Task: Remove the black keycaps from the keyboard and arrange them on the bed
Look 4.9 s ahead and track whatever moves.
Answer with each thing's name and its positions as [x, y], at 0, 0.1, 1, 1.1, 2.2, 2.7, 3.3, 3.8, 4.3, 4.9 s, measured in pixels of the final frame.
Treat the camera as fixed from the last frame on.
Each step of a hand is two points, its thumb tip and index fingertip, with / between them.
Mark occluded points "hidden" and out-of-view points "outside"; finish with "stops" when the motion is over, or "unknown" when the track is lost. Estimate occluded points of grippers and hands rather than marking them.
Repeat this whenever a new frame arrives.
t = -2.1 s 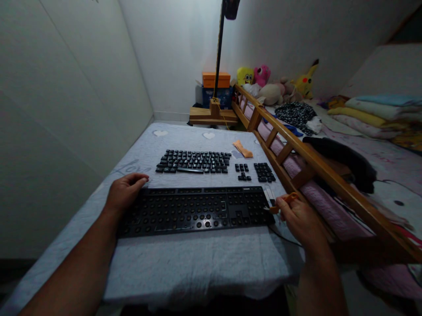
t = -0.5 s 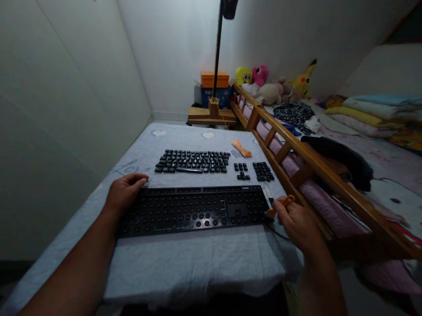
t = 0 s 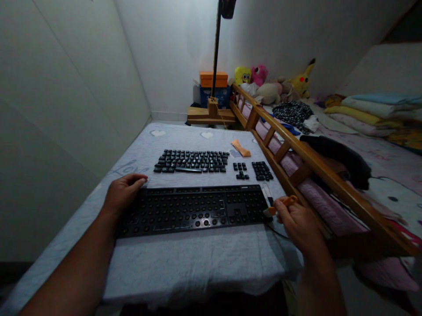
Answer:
small orange cleaning brush: [280, 206] [277, 208] [271, 209] [266, 210] [281, 206] [282, 205] [280, 206] [283, 204] [277, 207] [273, 209]
right hand: [276, 200]/[279, 218] [272, 201]/[275, 220] [267, 202]/[266, 220] [264, 202]/[263, 218] [276, 202]/[272, 210] [276, 202]/[272, 207] [275, 204]/[271, 209] [278, 202]/[273, 205] [274, 202]/[270, 209] [268, 204]/[265, 215]

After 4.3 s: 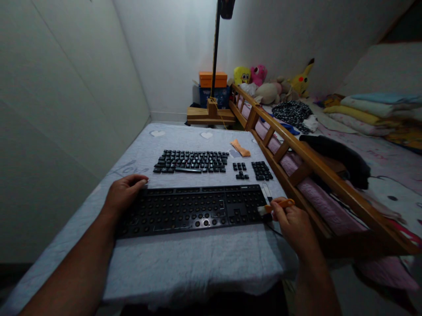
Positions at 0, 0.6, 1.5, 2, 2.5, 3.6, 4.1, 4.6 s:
small orange cleaning brush: [276, 206] [272, 209] [272, 210] [271, 210] [282, 207] [271, 207] [266, 206] [266, 206]
right hand: [273, 202]/[270, 209] [268, 204]/[265, 215] [268, 204]/[269, 221] [267, 205]/[265, 216] [277, 204]/[272, 208] [267, 202]/[266, 216] [263, 201]/[260, 209] [262, 200]/[259, 208]

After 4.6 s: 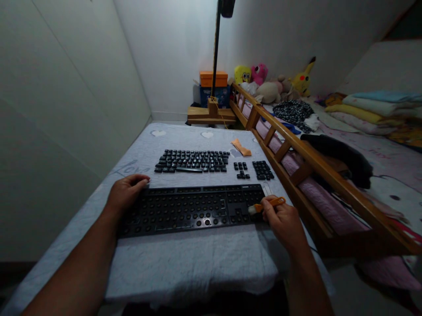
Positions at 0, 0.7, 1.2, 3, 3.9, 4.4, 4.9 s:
small orange cleaning brush: [267, 205] [276, 204] [274, 206] [269, 204] stops
right hand: [264, 200]/[260, 207] [273, 200]/[268, 207] [270, 201]/[266, 206] [266, 200]/[262, 206] [268, 197]/[264, 203] [265, 197]/[260, 205] [265, 197]/[261, 205]

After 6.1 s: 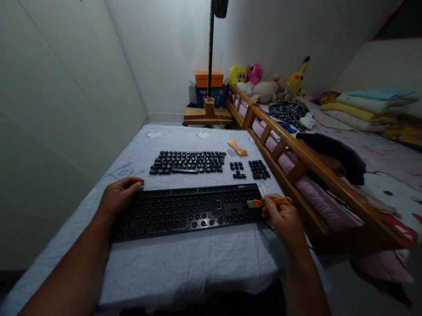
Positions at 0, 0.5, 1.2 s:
small orange cleaning brush: [269, 203] [279, 200] [272, 201]
right hand: [266, 198]/[261, 205] [275, 197]/[270, 198] [269, 197]/[264, 201]

